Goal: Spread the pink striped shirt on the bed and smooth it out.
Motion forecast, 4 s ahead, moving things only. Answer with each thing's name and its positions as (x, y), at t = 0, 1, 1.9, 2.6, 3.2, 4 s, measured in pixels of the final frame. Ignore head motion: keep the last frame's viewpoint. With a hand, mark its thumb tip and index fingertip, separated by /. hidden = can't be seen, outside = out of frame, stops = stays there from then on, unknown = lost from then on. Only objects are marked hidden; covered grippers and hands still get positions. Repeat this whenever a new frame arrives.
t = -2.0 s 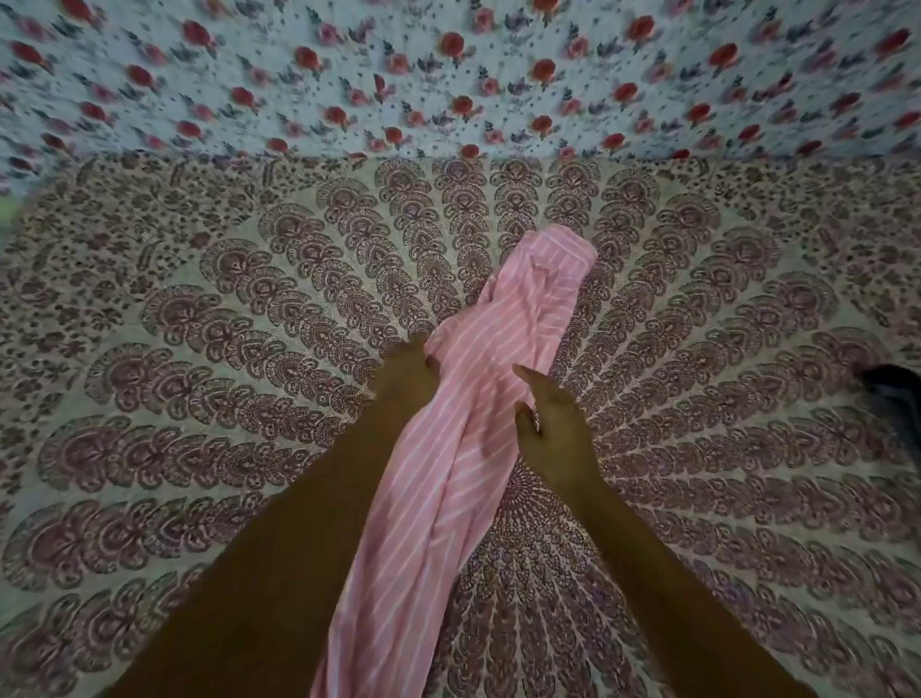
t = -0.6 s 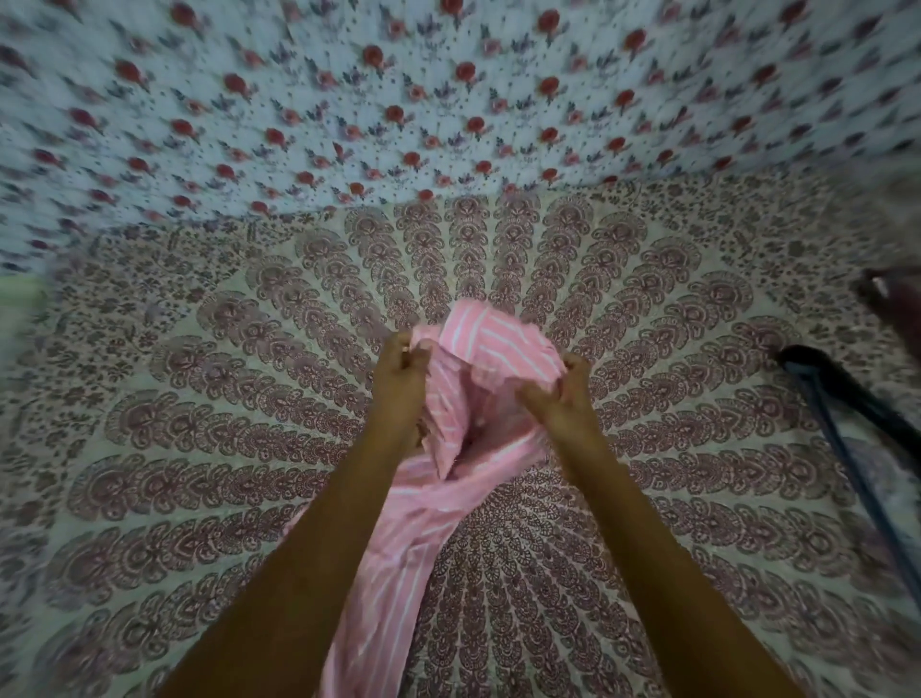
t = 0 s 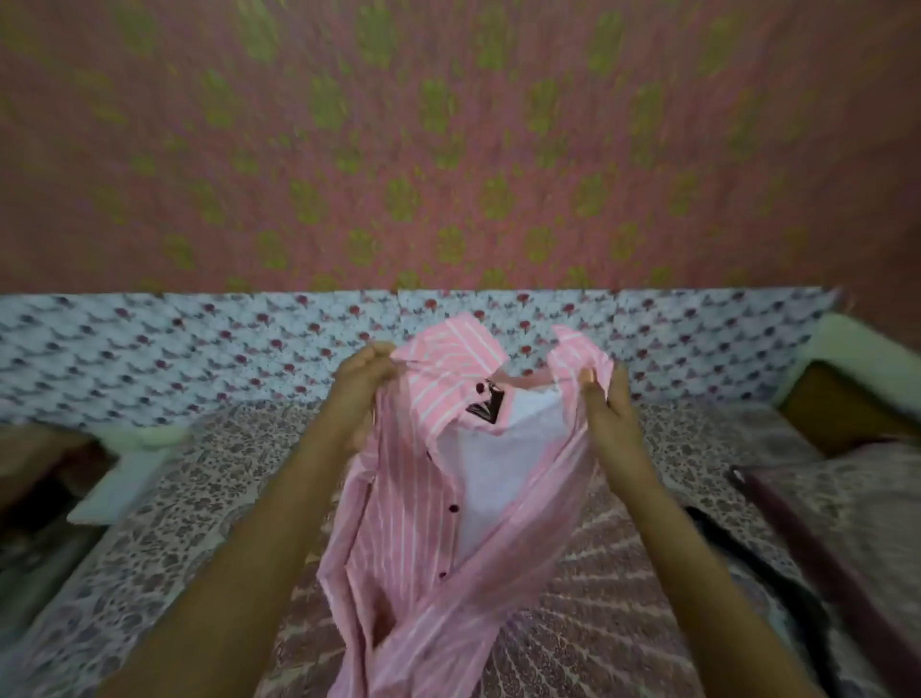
pink striped shirt: (453, 576) hidden (494, 572) (499, 633) (501, 643) (495, 661)

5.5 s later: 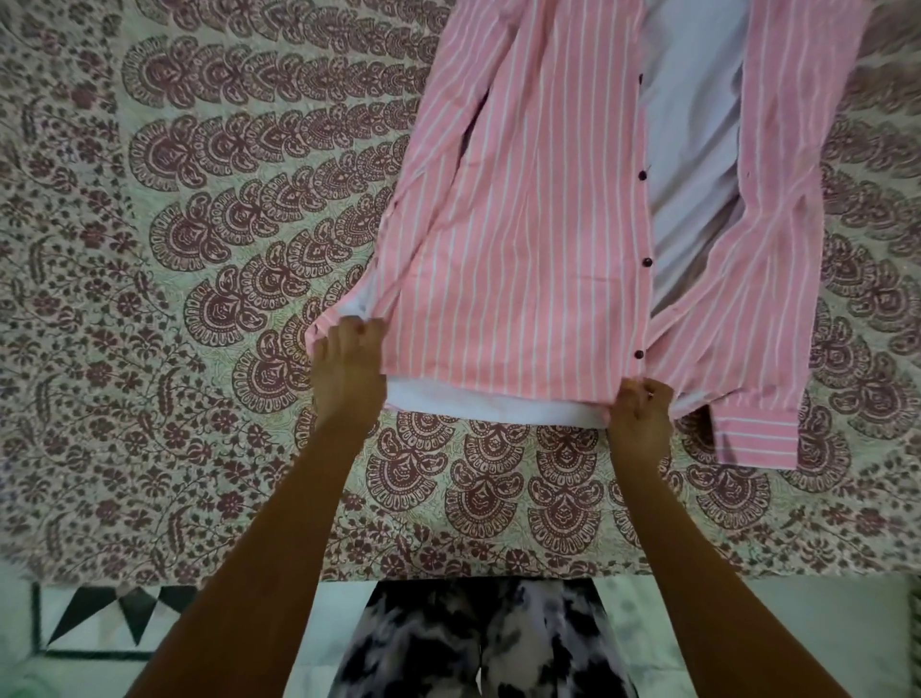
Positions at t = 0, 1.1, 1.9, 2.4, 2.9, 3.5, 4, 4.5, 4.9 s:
pink striped shirt: (633, 173) (611, 188) (630, 185) (626, 197) (628, 196) (619, 159) (584, 186) (541, 183) (562, 193)
left hand: (357, 366)/(371, 333) (356, 373)/(362, 353) (395, 389)/(399, 387) (398, 395)/(388, 386) (398, 265)/(363, 230) (307, 218)/(305, 189) (264, 262)/(244, 216) (177, 213)/(160, 209) (215, 271)/(223, 257)
right hand: (631, 379)/(644, 384) (581, 401)/(599, 409) (679, 433)/(689, 432) (619, 455)/(656, 451) (498, 272)/(504, 249) (451, 202)/(444, 192) (353, 196)/(389, 197) (315, 158)/(308, 161) (296, 246)/(302, 246)

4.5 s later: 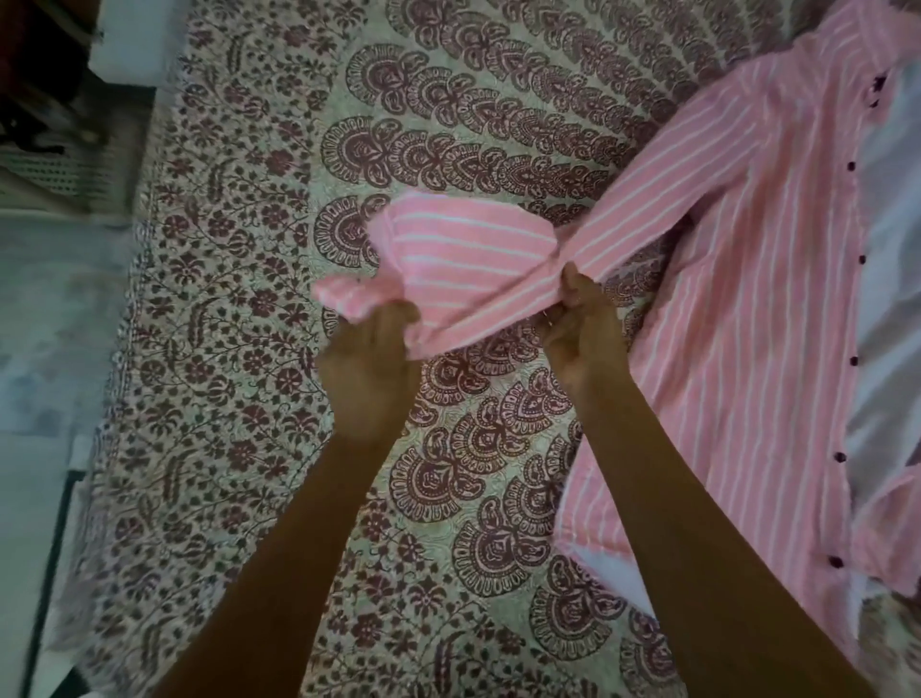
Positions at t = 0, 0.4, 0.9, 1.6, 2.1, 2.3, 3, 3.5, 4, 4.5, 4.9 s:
pink striped shirt: (820, 331) (813, 333) (806, 334) (742, 349) (727, 350) (731, 352) (842, 352) (842, 352) (810, 340) (790, 316) (794, 310)
left hand: (414, 313)/(407, 311) (409, 366)/(417, 350) (421, 316)/(436, 249) (348, 359)/(358, 352) (328, 363)/(321, 354) (307, 376)/(305, 367) (380, 343)/(372, 334) (627, 170)/(627, 177) (708, 101)/(686, 101) (683, 45)/(666, 51) (694, 25)/(680, 38)
right hand: (560, 270)/(559, 274) (495, 346)/(503, 347) (489, 346)/(471, 345) (395, 406)/(409, 389) (363, 397)/(372, 381) (350, 401)/(356, 391) (508, 377)/(506, 375) (784, 252)/(781, 237) (845, 96)/(851, 78) (836, 21)/(846, 17) outside

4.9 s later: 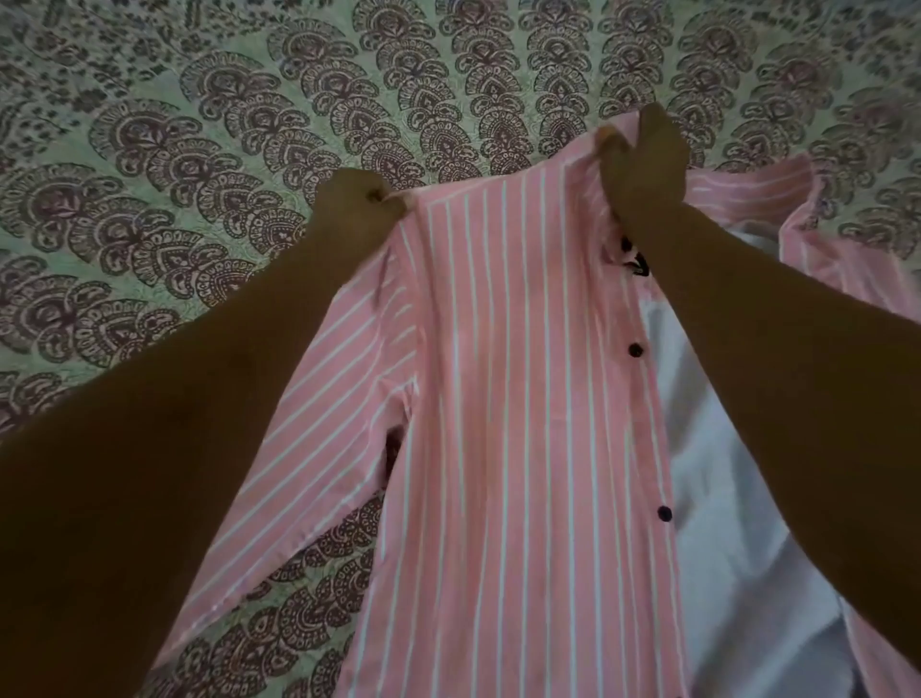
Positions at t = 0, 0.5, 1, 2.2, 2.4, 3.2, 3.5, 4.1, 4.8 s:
pink striped shirt: (633, 547) (632, 556) (646, 643) (645, 687) (641, 680) outside outside (672, 684) outside
left hand: (412, 200)/(401, 214) (407, 205)/(374, 173) (197, 456)/(203, 400) outside outside outside outside outside outside
right hand: (609, 124)/(619, 132) (591, 191)/(639, 163) (482, 489)/(516, 432) outside outside outside outside outside outside

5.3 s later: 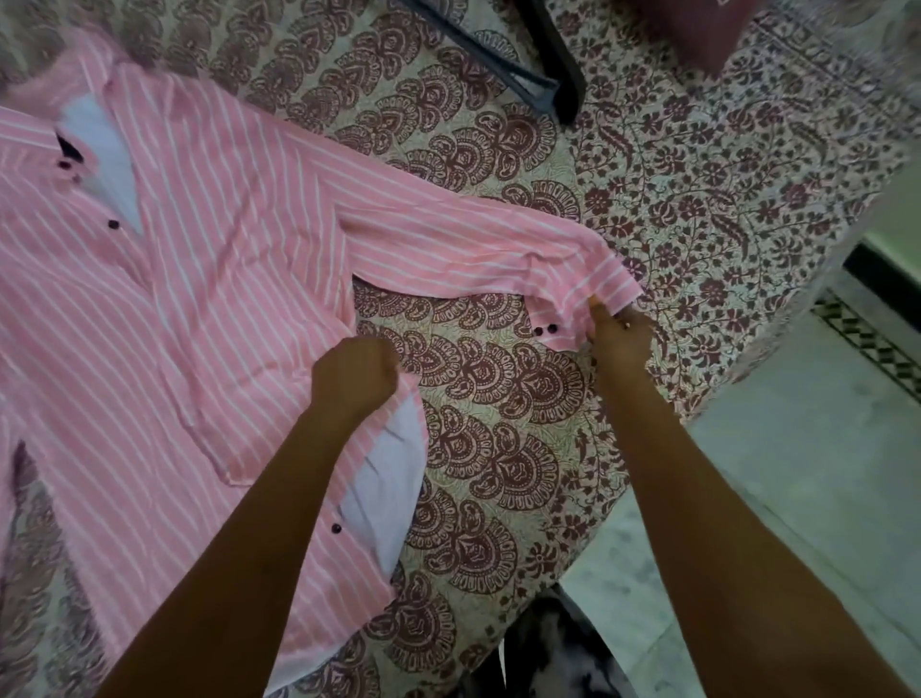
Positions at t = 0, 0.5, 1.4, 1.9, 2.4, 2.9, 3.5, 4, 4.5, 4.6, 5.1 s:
pink striped shirt: (187, 367) (227, 356) (234, 332) (260, 307) (222, 342) (193, 369) (166, 381) (185, 393) (205, 383) stops
left hand: (386, 357)/(386, 368) (581, 267)/(582, 242) (445, 283)/(439, 260) (460, 232)/(449, 227) (442, 277)/(449, 257) (234, 343)/(230, 317) (254, 475)/(256, 477) (304, 575)/(306, 558) (336, 613)/(338, 588) (344, 616)/(347, 597) (274, 582)/(262, 583)
right hand: (585, 303)/(593, 312) (618, 283)/(608, 282) (650, 245)/(652, 259) (721, 195)/(720, 195) (669, 237)/(725, 226) (426, 305)/(443, 280) (427, 397)/(429, 399) (487, 462)/(475, 421) (519, 442)/(525, 431) (530, 441)/(535, 430) (492, 419)/(498, 409)

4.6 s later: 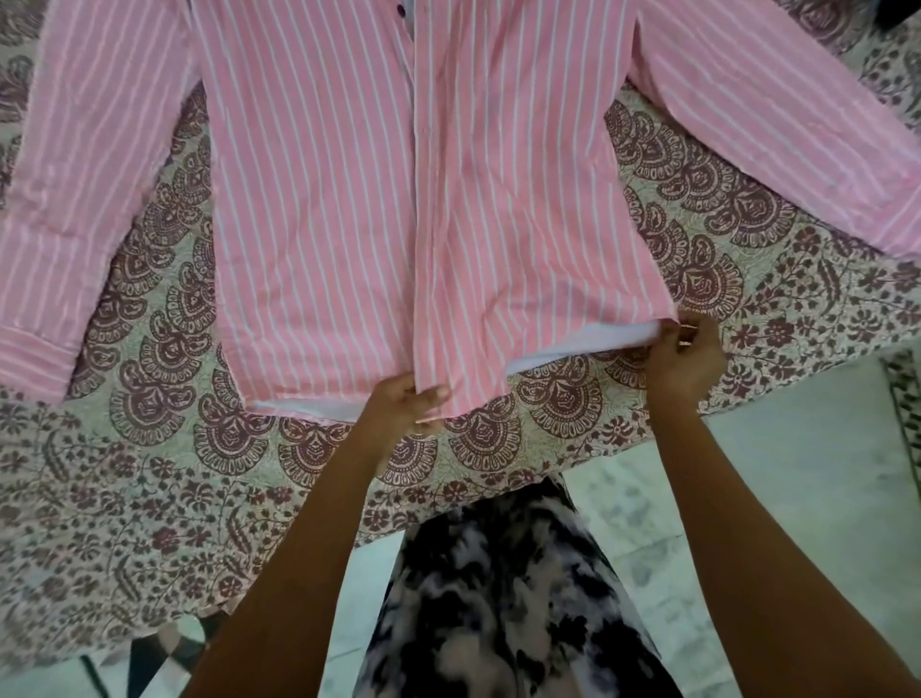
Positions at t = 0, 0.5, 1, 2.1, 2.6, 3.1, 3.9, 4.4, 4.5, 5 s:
pink striped shirt: (417, 115) (414, 114) (418, 144) (394, 86) (396, 94) (406, 109) (408, 118) (402, 97) stops
left hand: (449, 389)/(447, 380) (391, 336)/(377, 333) (398, 40)/(401, 42) outside outside (405, 16)/outside (455, 230)/(438, 220) (438, 331)/(431, 323) (434, 338)/(429, 335) (401, 367)/(363, 348)
right hand: (679, 323)/(682, 319) (666, 283)/(670, 279) outside outside outside outside (638, 110)/(641, 118) (609, 260)/(608, 278) (627, 263)/(629, 292) (639, 320)/(654, 310)

